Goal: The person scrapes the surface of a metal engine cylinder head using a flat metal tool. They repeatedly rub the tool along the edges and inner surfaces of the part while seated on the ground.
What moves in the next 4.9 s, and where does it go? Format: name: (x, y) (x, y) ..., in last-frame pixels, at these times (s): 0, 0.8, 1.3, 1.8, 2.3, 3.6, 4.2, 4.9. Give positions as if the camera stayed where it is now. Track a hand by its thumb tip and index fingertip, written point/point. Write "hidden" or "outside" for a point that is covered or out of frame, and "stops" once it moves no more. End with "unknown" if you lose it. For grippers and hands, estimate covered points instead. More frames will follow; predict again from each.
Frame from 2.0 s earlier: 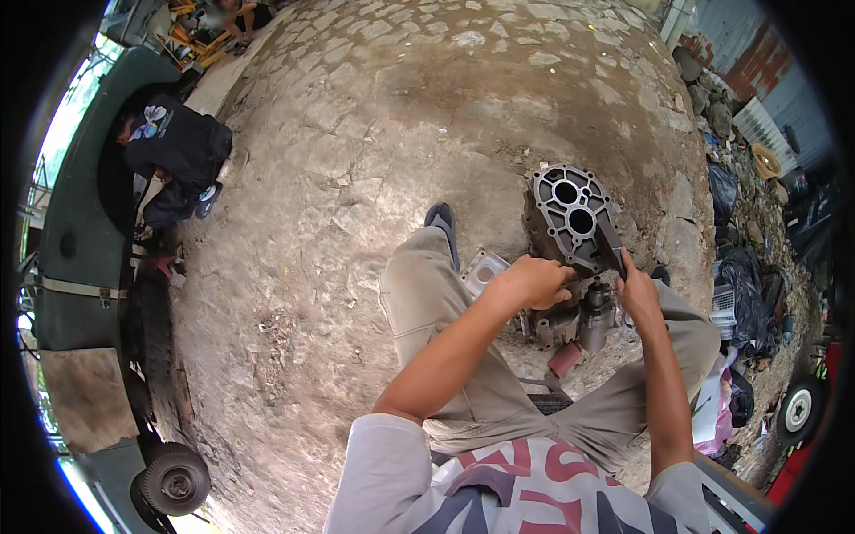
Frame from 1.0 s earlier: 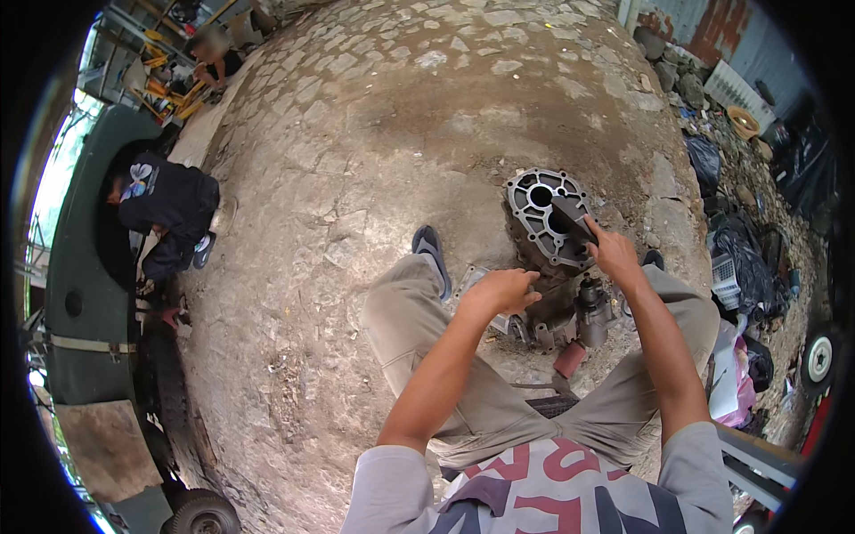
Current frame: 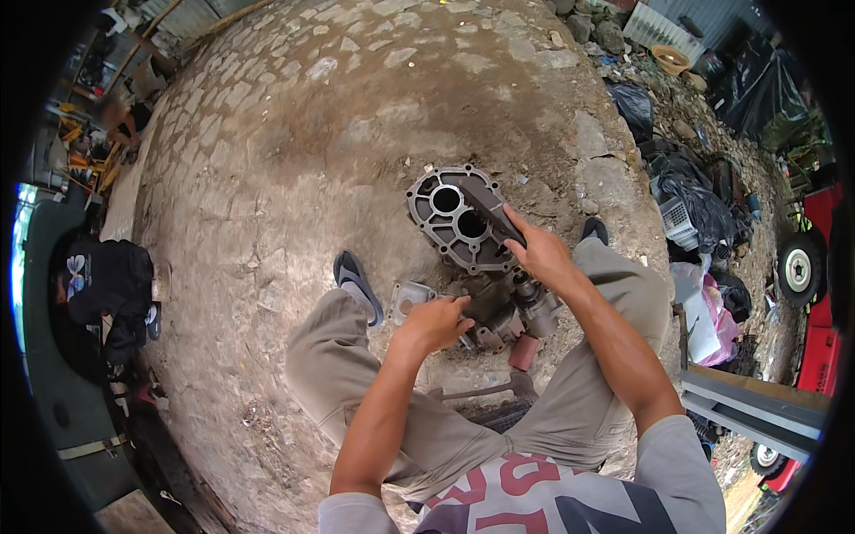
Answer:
dark wire brush: (494, 212) (492, 207) (510, 220) (518, 255) (501, 268) (509, 231) (495, 251) (498, 238)
left hand: (471, 324)/(466, 298) (508, 321)/(503, 299) (458, 264)/(448, 242) (337, 250)/(353, 231) (315, 256)/(333, 236) (300, 271)/(307, 254) (301, 271)/(308, 255) (311, 266)/(322, 248)
right hand: (509, 243)/(509, 204) (504, 232)/(505, 202) (522, 239)/(524, 210) (527, 285)/(531, 251) (521, 286)/(517, 253) (520, 255)/(526, 234) (508, 287)/(513, 254) (517, 271)/(521, 237)

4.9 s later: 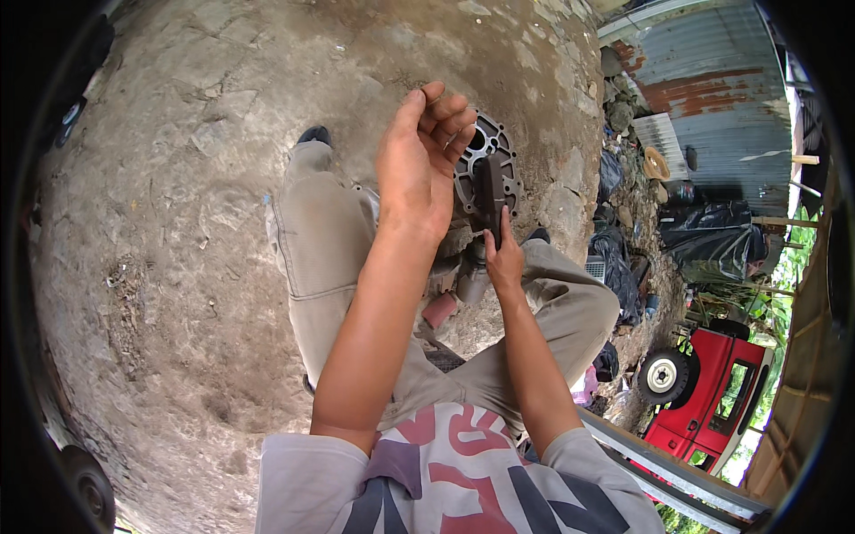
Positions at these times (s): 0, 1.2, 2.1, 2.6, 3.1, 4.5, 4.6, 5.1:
dark wire brush: (492, 195) (488, 197) (508, 199) (506, 194) hidden (493, 169) (498, 170) (481, 169)
left hand: (413, 95)/(438, 89) (504, 221)/(500, 195) (439, 101)/(447, 92) (442, 97)/(468, 96) (480, 91)/(556, 137) (533, 211)/(528, 192) (532, 215)/(527, 196) (524, 220)/(520, 198)

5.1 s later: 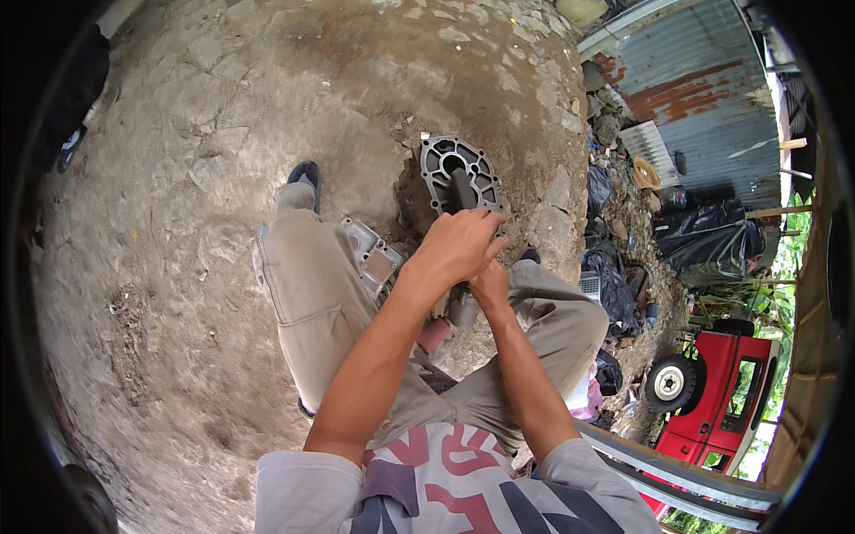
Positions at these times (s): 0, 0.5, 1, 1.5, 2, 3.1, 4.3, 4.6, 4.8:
dark wire brush: (465, 196) (453, 200) (481, 208) (481, 199) (489, 178) (502, 202) (496, 178) (497, 174) (530, 142)
left hand: (502, 243)/(498, 222) (495, 243)/(494, 221) (433, 146)/(446, 147) (424, 145)/(436, 145) (423, 145)/(436, 144) (434, 152)/(444, 152) (451, 195)/(446, 175) (446, 197)/(441, 178) (443, 199)/(437, 180)
right hand: (472, 256)/(485, 228) (467, 259)/(483, 230) (477, 246)/(498, 222) (473, 236)/(492, 211) (488, 205)/(504, 188) (510, 232)/(520, 208) (502, 202)/(508, 179) (501, 189)/(511, 169) (535, 164)/(529, 159)

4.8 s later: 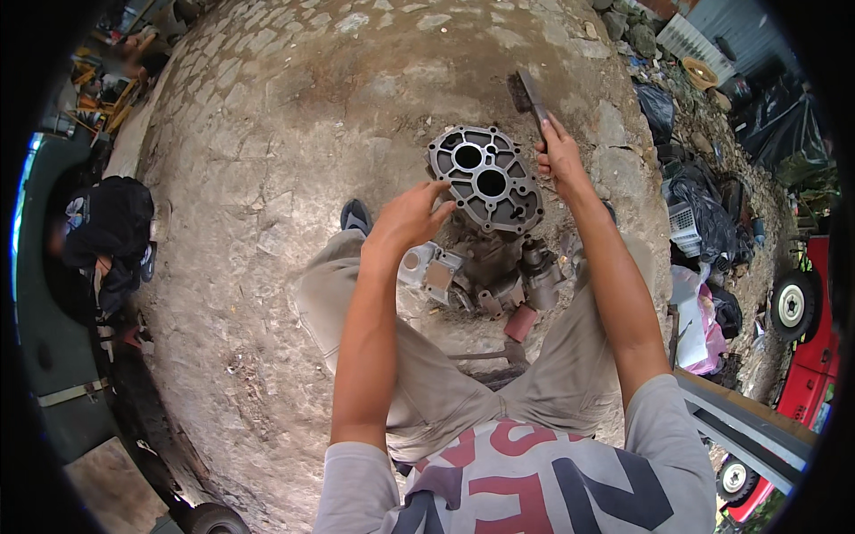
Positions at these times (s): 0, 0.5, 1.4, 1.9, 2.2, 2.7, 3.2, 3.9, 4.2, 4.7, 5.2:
dark wire brush: (530, 100) (504, 141) (488, 161) (483, 164) (483, 152) (485, 157) (469, 167) (483, 159) (483, 164) (496, 157) (494, 158)
left hand: (451, 205)/(444, 185) (456, 220)/(448, 200) (453, 221)/(445, 201) (455, 222)/(448, 203) (454, 222)/(446, 202) (455, 220)/(447, 200) (457, 220)/(449, 200) (460, 225)/(451, 205) (459, 224)/(451, 204) stops
right hand: (544, 122)/(542, 118) (525, 164)/(526, 135) (511, 193)/(507, 158) (507, 201)/(505, 159) (504, 181)/(505, 150) (512, 188)/(513, 159) (503, 190)/(508, 168) (502, 198)/(512, 181) (500, 202)/(510, 183) (505, 195)/(516, 177) (519, 191)/(525, 171)

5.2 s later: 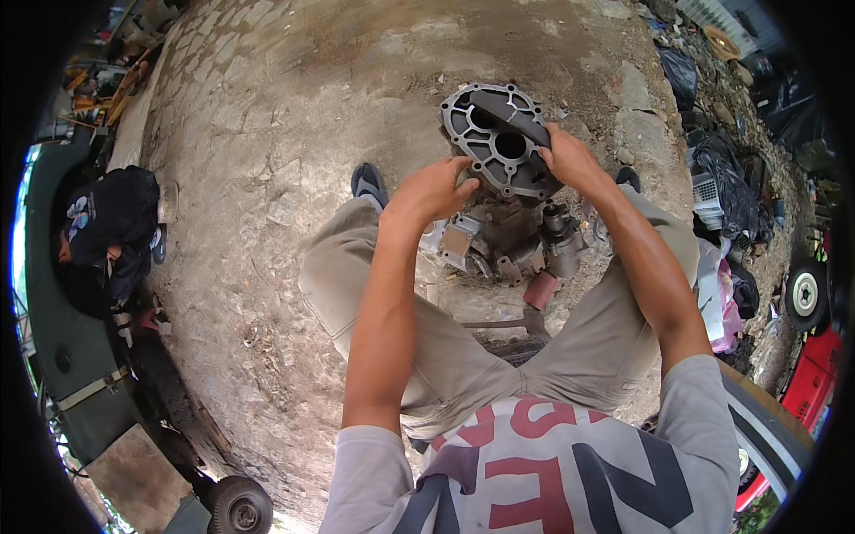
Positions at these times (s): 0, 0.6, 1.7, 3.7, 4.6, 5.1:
dark wire brush: (510, 117) (503, 132) (532, 155) (520, 158) (526, 102) (521, 151)
left hand: (475, 182)/(467, 161) (471, 186)/(465, 164) (465, 163)/(456, 139) (402, 102)/(411, 96) (410, 109)/(413, 97) (419, 111)/(425, 103)
right hand: (538, 153)/(544, 131) (521, 164)/(532, 148) (545, 193)/(558, 173) (532, 192)/(541, 201) (552, 151)/(557, 126) (541, 196)/(553, 166)

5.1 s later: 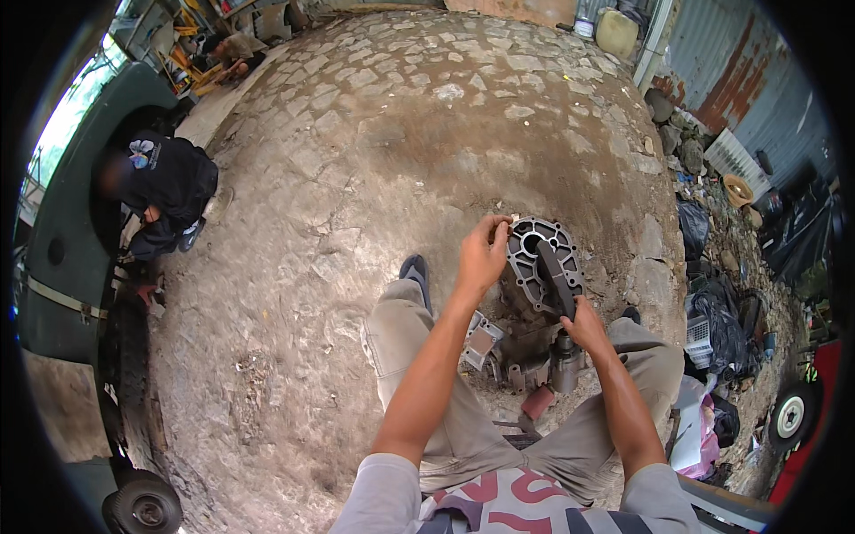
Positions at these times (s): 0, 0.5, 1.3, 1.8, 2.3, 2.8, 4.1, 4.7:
left hand: (503, 226)/(507, 222) (503, 227)/(507, 223) (508, 229)/(511, 224) (511, 231)/(515, 227) (515, 233)/(519, 228) stops
right hand: (563, 318)/(577, 296) (560, 315)/(575, 307) (567, 315)/(582, 310) (566, 305)/(576, 283) (557, 297)/(569, 277) (558, 299)/(568, 276) stops

